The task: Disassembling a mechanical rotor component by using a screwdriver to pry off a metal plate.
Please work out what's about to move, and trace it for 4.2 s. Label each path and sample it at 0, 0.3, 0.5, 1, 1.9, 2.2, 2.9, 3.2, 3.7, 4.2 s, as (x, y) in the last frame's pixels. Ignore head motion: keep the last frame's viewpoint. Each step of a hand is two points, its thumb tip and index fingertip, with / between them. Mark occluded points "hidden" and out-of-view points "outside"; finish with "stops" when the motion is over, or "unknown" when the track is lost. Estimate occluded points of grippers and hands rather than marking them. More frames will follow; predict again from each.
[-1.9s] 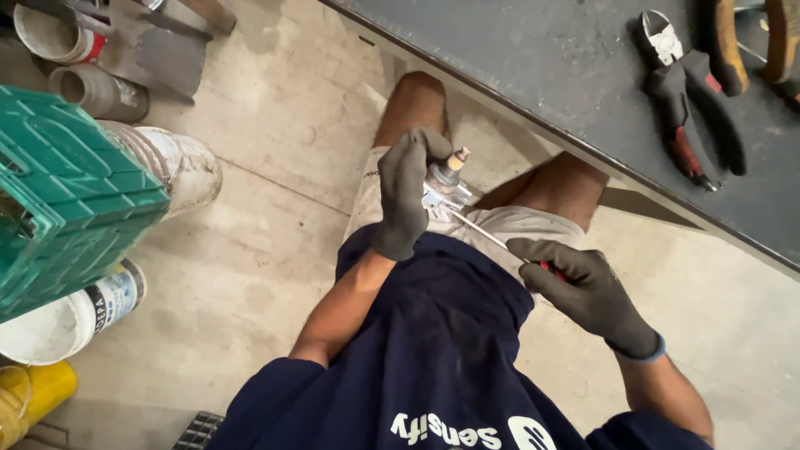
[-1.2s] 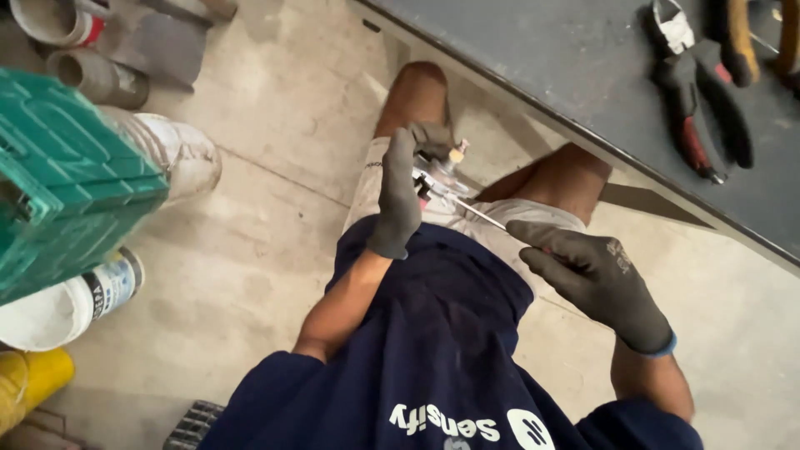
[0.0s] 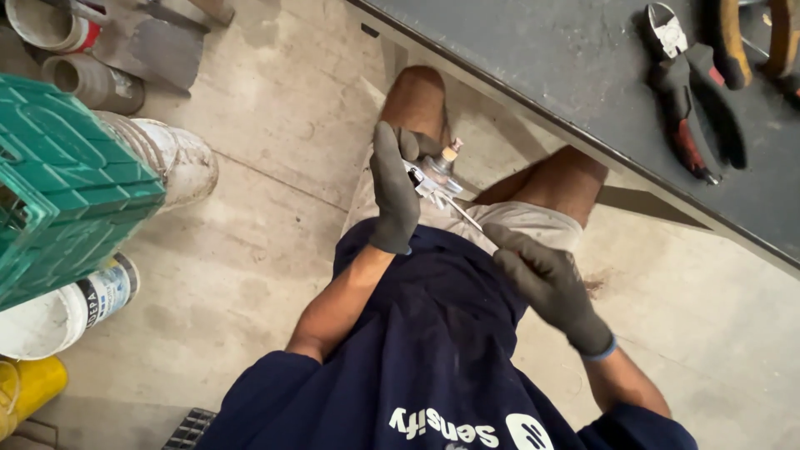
metal rotor core with finned plates: (435, 175) (433, 169) (434, 177) (451, 156) (459, 163) (458, 155) (451, 162) (451, 152) (442, 150) (449, 151)
red-handled screwdriver: (498, 246) (501, 235) (498, 230) (511, 228) (489, 261) (494, 236) (484, 241) (495, 225) (498, 225) (482, 248)
left hand: (389, 123)/(415, 154) (428, 138)/(423, 145) (437, 143)/(421, 149) (403, 115)/(433, 126) (447, 109)/(467, 124) (446, 104)/(460, 115) (431, 102)/(458, 117) (423, 110)/(441, 127) (422, 104)/(429, 123) (427, 107)/(446, 120)
right hand: (498, 255)/(486, 234) (512, 236)/(489, 222) (495, 236)/(485, 234) (511, 235)/(498, 223) (500, 267)/(482, 230) (486, 243)/(489, 211) (486, 249)/(472, 208) (479, 228)/(491, 195) (482, 228)/(485, 194) (497, 248)/(461, 227)

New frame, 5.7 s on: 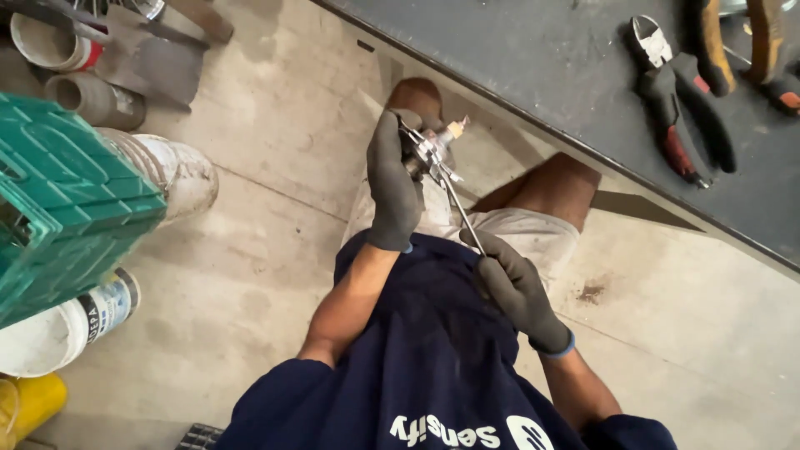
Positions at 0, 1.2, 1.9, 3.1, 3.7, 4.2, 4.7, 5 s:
metal rotor core with finned plates: (430, 151) (451, 162) (459, 166) (457, 167) (457, 169) (448, 175) (455, 184) (464, 187)
red-handled screwdriver: (482, 254) (521, 248) (481, 246) (483, 230) (471, 230) (479, 238) (501, 248) (506, 253)
left hand: (410, 106)/(421, 118) (433, 116)/(438, 143) (429, 122)/(455, 133) (425, 127)/(451, 134) (426, 123)/(447, 135) (405, 139)/(400, 72) (440, 154)/(425, 76) (439, 166)/(442, 91)
right hand: (484, 258)/(465, 240) (530, 250)/(514, 273) (482, 248)/(465, 266) (482, 235)/(468, 252) (471, 233)/(454, 250) (479, 245)/(459, 250) (502, 248)/(497, 283) (510, 249)/(497, 284)

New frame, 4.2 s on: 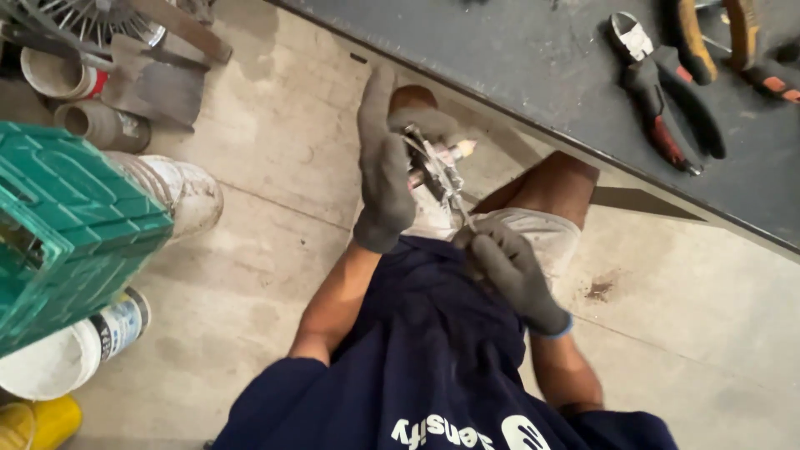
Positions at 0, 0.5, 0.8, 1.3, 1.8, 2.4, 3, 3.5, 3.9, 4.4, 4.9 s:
metal rotor core with finned plates: (439, 169) (446, 178) (455, 180) (430, 144) (484, 92) (581, 90) (608, 67) (604, 81) (600, 80) (590, 76) (603, 88)
red-handled screwdriver: (472, 230) (495, 240) (500, 244) (602, 160) (613, 65) (637, 1) stops
left hand: (395, 135)/(388, 72) (430, 148)/(411, 73) (430, 161)/(429, 88) (401, 136)/(391, 64) (445, 110)/(443, 82) (551, 148)/(536, 98) (564, 129)/(574, 108) (573, 123)/(567, 79) (564, 128)/(558, 86) (552, 126)/(550, 78) (557, 106)/(569, 75)
right hand: (475, 238)/(456, 245) (499, 241)/(495, 276) (506, 242)/(495, 277) (591, 182)/(601, 154) (595, 124)/(610, 89) (562, 131)/(609, 55) (609, 94)/(620, 62) (623, 96)/(613, 28) (609, 88)/(608, 28) (625, 63)/(592, 64) (563, 115)/(618, 34)

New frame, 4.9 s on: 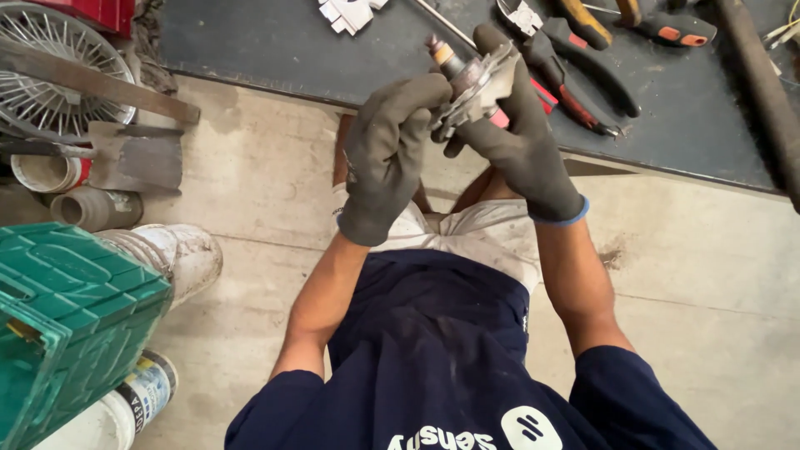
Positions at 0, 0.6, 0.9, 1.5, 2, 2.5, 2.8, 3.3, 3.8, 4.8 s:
metal rotor core with finned plates: (474, 89) (477, 91) (461, 90) (458, 94) (464, 76) (459, 87) (450, 89) (435, 118) (444, 115) (422, 121)
left hand: (426, 119)/(434, 86) (469, 154)/(441, 85) (452, 139)/(427, 78) (428, 124)/(398, 98) (418, 113)/(433, 96) (426, 122)/(433, 106) (417, 120)/(428, 116) (400, 135)/(394, 72) (393, 114)/(411, 91) (367, 132)/(387, 81)
right hand: (451, 120)/(482, 33) (487, 123)/(476, 24) (461, 129)/(468, 34) (449, 125)/(462, 43) (471, 109)/(457, 44) (444, 129)/(470, 67) (439, 135)/(475, 53) (427, 159)/(440, 72) (435, 146)/(444, 75) (423, 157)/(450, 118)

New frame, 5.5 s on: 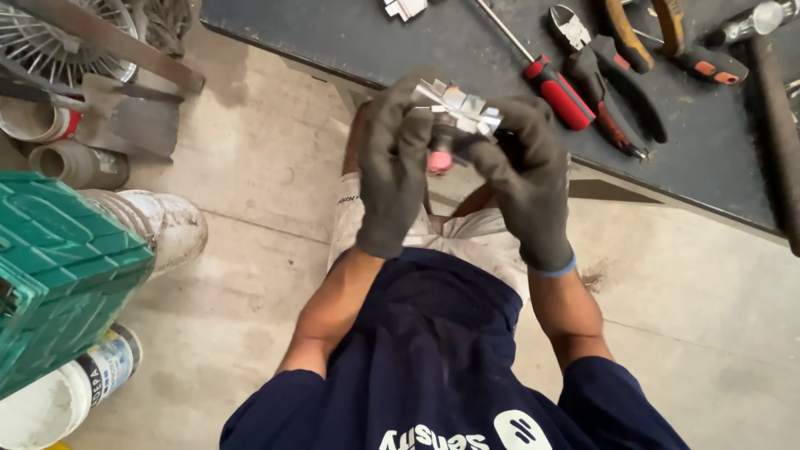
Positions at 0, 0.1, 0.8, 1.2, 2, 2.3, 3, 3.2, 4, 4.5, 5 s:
metal rotor core with finned plates: (454, 116) (459, 108) (458, 110) (476, 115) (470, 137) (469, 138) (465, 123) (445, 112) (455, 94) (419, 88) (470, 106)
left hand: (417, 114)/(413, 77) (426, 121)/(421, 80) (428, 106)/(430, 108) (428, 124)/(452, 94) (407, 158)/(454, 108) (414, 154)/(452, 118) (419, 116)/(428, 134) (401, 114)/(417, 112) (433, 122)/(442, 88) (374, 98)/(393, 82) (439, 182)/(433, 124)
right hand: (478, 148)/(483, 104) (490, 124)/(484, 96) (484, 119)/(483, 105) (513, 111)/(506, 95) (515, 122)/(482, 113) (511, 120)/(479, 117) (516, 108)/(486, 99) (526, 112)/(511, 70) (480, 97)/(480, 90) (463, 127)/(468, 93) (446, 156)/(451, 122)

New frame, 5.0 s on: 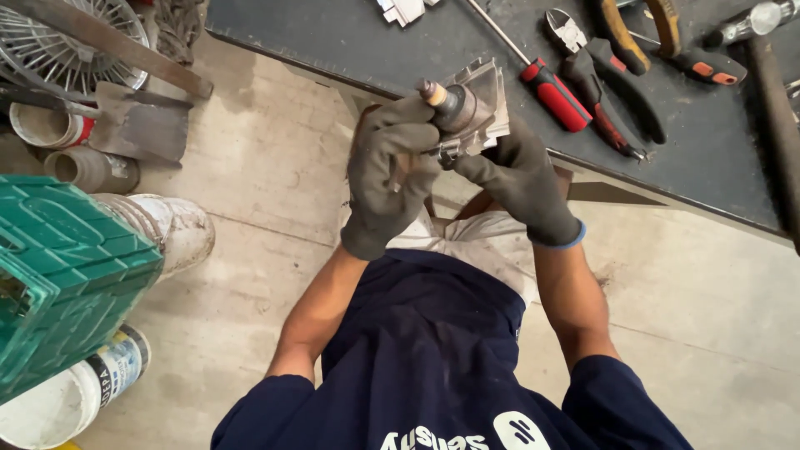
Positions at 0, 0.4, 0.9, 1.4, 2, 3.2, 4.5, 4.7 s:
metal rotor core with finned plates: (469, 112) (470, 117) (476, 143) (465, 179) (470, 196) (479, 213) (494, 212) (494, 210)
left hand: (438, 186)/(433, 131) (456, 164)/(447, 119) (449, 219)/(437, 162) (495, 235)/(477, 148) (485, 255)/(478, 140) (489, 267)/(493, 176) (518, 271)/(498, 170) (528, 266)/(496, 165)
right hand: (447, 162)/(451, 128) (461, 191)/(491, 69) (509, 159)/(499, 82) (490, 155)/(457, 110) (505, 122)/(503, 126) (512, 151)/(484, 156) (562, 206)/(518, 157) (567, 205)/(518, 155)

